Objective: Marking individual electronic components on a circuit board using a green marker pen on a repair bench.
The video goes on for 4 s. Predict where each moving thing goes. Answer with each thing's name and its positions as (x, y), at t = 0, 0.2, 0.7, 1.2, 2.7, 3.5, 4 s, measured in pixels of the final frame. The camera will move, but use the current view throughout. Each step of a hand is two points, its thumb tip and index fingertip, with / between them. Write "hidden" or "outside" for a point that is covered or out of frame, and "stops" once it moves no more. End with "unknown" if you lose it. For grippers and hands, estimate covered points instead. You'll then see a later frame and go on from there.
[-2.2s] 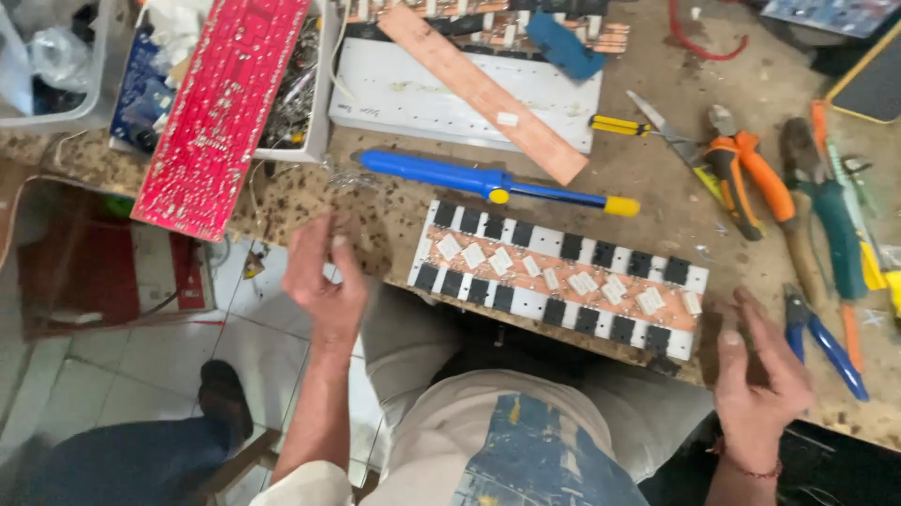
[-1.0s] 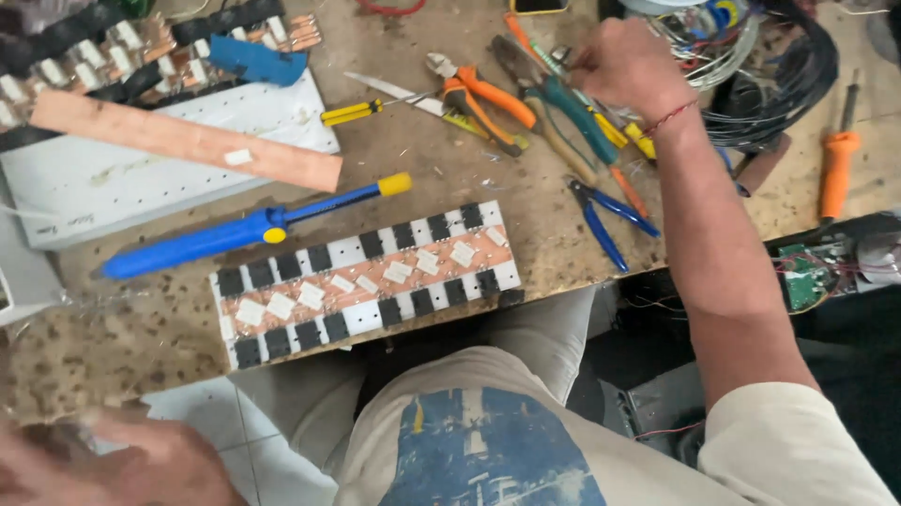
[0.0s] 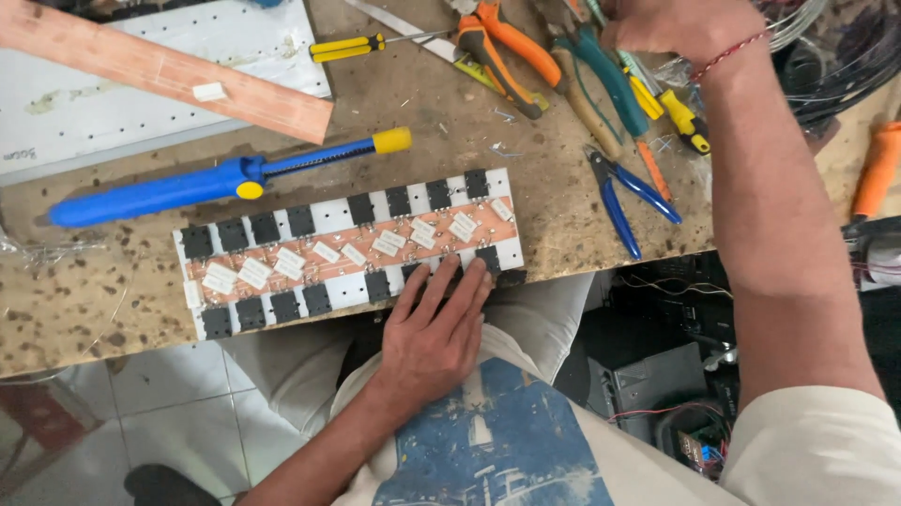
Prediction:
green marker pen: (624, 56) (613, 34) (616, 34) (846, 21) (529, 293) (531, 285) (535, 280)
left hand: (480, 311)/(490, 275) (482, 312)/(493, 278) (479, 310)/(490, 275) (476, 311)/(491, 274) (465, 304)/(487, 275) stops
right hand: (619, 38)/(643, 38) (643, 35)/(654, 16) (625, 18)/(596, 13) (812, 54)/(795, 49) (485, 272)/(481, 263) (486, 270)/(483, 262) (488, 266)/(483, 261)

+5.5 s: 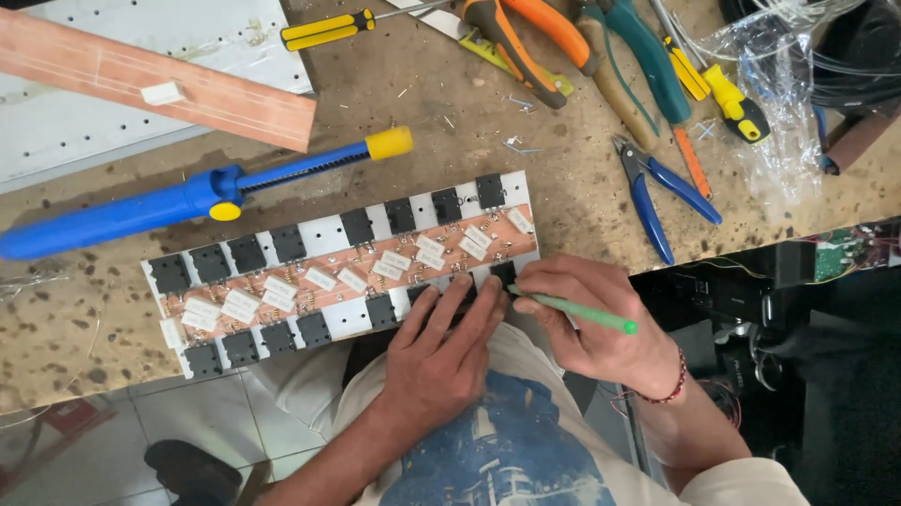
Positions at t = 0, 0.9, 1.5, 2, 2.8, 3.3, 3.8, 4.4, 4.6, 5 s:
green marker pen: (574, 309) (559, 334) (564, 326) (564, 321) (571, 311) (709, 314) (672, 329) (592, 314) (561, 306) (531, 313)
left hand: (485, 328)/(505, 294) (486, 332)/(503, 297) (488, 333)/(504, 295) (485, 333)/(506, 295) (485, 331)/(503, 295) (487, 327)/(506, 292) (485, 334)/(507, 297) (437, 349)/(455, 313) (453, 341)/(470, 308) (451, 339)/(470, 304)
right hand: (521, 306)/(524, 286) (528, 304)/(516, 294) (526, 307)/(515, 291) (522, 307)/(515, 289) (525, 304)/(518, 288) (612, 284)/(630, 274) (577, 299)/(591, 294) (515, 309)/(517, 291) (492, 310)/(490, 290) (480, 316)/(475, 296)

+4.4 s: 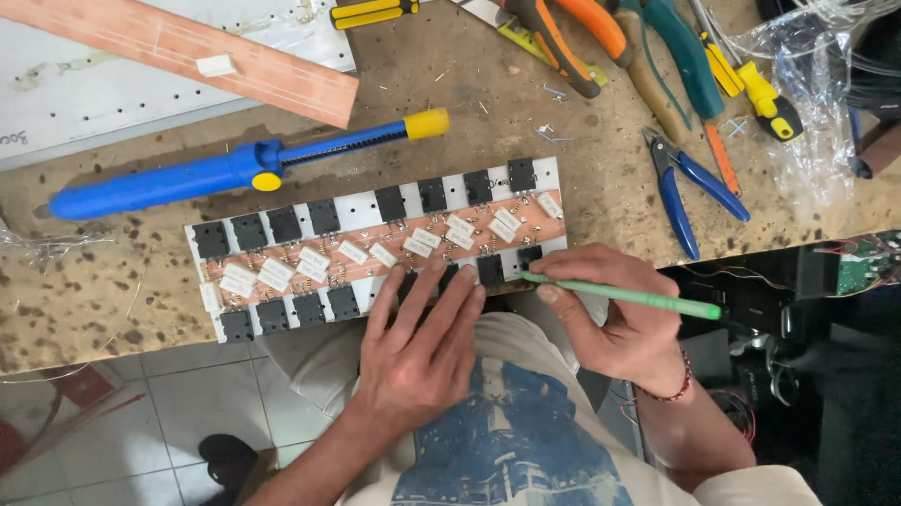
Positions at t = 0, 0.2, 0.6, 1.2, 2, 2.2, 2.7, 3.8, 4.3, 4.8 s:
green marker pen: (621, 294) (589, 286) (558, 293) (533, 303) (537, 303) (535, 305) (532, 300) (533, 298) (594, 282) (702, 275)
right hand: (543, 287)/(546, 271) (520, 288)/(519, 269) (506, 294)/(502, 275) (487, 297)/(494, 281) (487, 296)/(494, 284) (487, 293)/(495, 284) (488, 289)/(493, 283) (486, 289)/(491, 280) (515, 284)/(526, 272) (597, 259)/(615, 281)

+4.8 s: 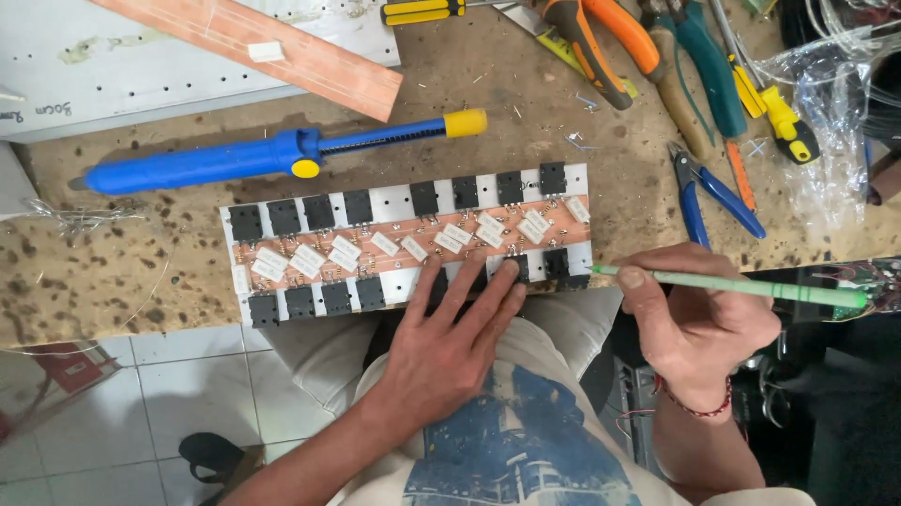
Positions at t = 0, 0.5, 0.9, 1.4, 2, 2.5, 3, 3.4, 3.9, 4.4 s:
green marker pen: (729, 284) (606, 295) (547, 282) (506, 312) (498, 322) (508, 314) (512, 301) (516, 299) stops
left hand: (498, 323)/(523, 285) (452, 310)/(465, 284) (452, 312)/(466, 291) (456, 319)/(472, 289) (462, 313)/(472, 288) (455, 313)/(473, 295) stops
right hand: (625, 264)/(642, 286) (525, 295)/(534, 278) (487, 292)/(494, 277) (464, 298)/(475, 290) (460, 300)/(474, 291) (465, 301)/(473, 289) (468, 295)/(478, 285) stops

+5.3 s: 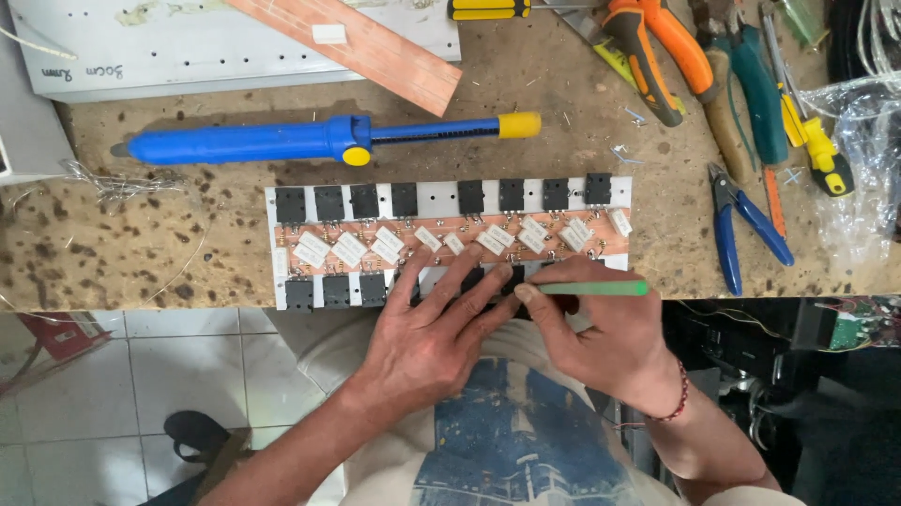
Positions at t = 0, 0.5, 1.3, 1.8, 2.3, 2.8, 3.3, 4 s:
green marker pen: (584, 288) (710, 291) (563, 290) (542, 287) (502, 320) (510, 314) (509, 303) (514, 305)
left hand: (488, 317)/(519, 292) (486, 316)/(519, 296) (459, 328)/(481, 300) (453, 321)/(477, 294) stops
right hand: (528, 287)/(537, 283) (609, 277)/(622, 280) (494, 296)/(502, 285) (479, 293)/(487, 285) (461, 305)/(471, 297) (461, 302)/(471, 294) (462, 299)/(473, 292) (465, 299)/(478, 290)

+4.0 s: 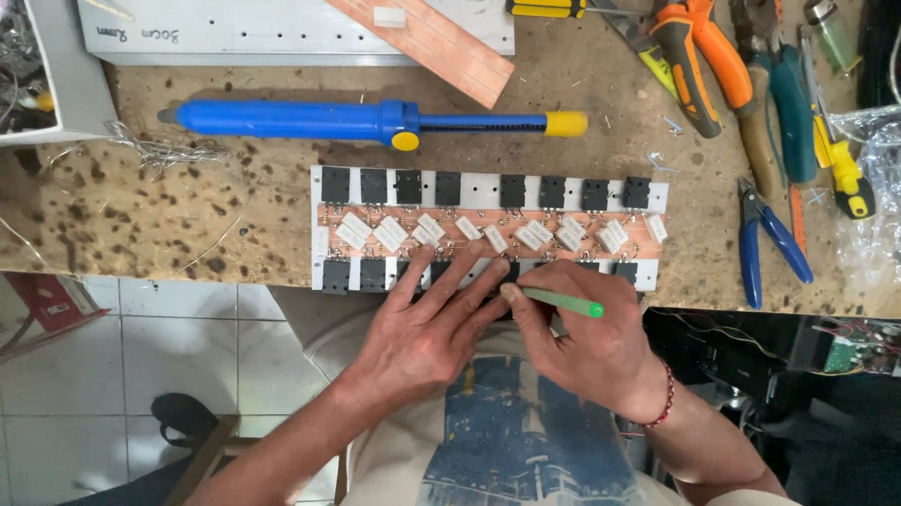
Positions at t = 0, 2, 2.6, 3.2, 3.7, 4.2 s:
green marker pen: (558, 299) hidden hidden (621, 309) (523, 278) (477, 324)
left hand: (483, 313)/(510, 285) (377, 323)/(373, 294) (389, 312)/(401, 287) (436, 315)/(446, 292) (426, 312)/(442, 285) (415, 308)/(440, 287)

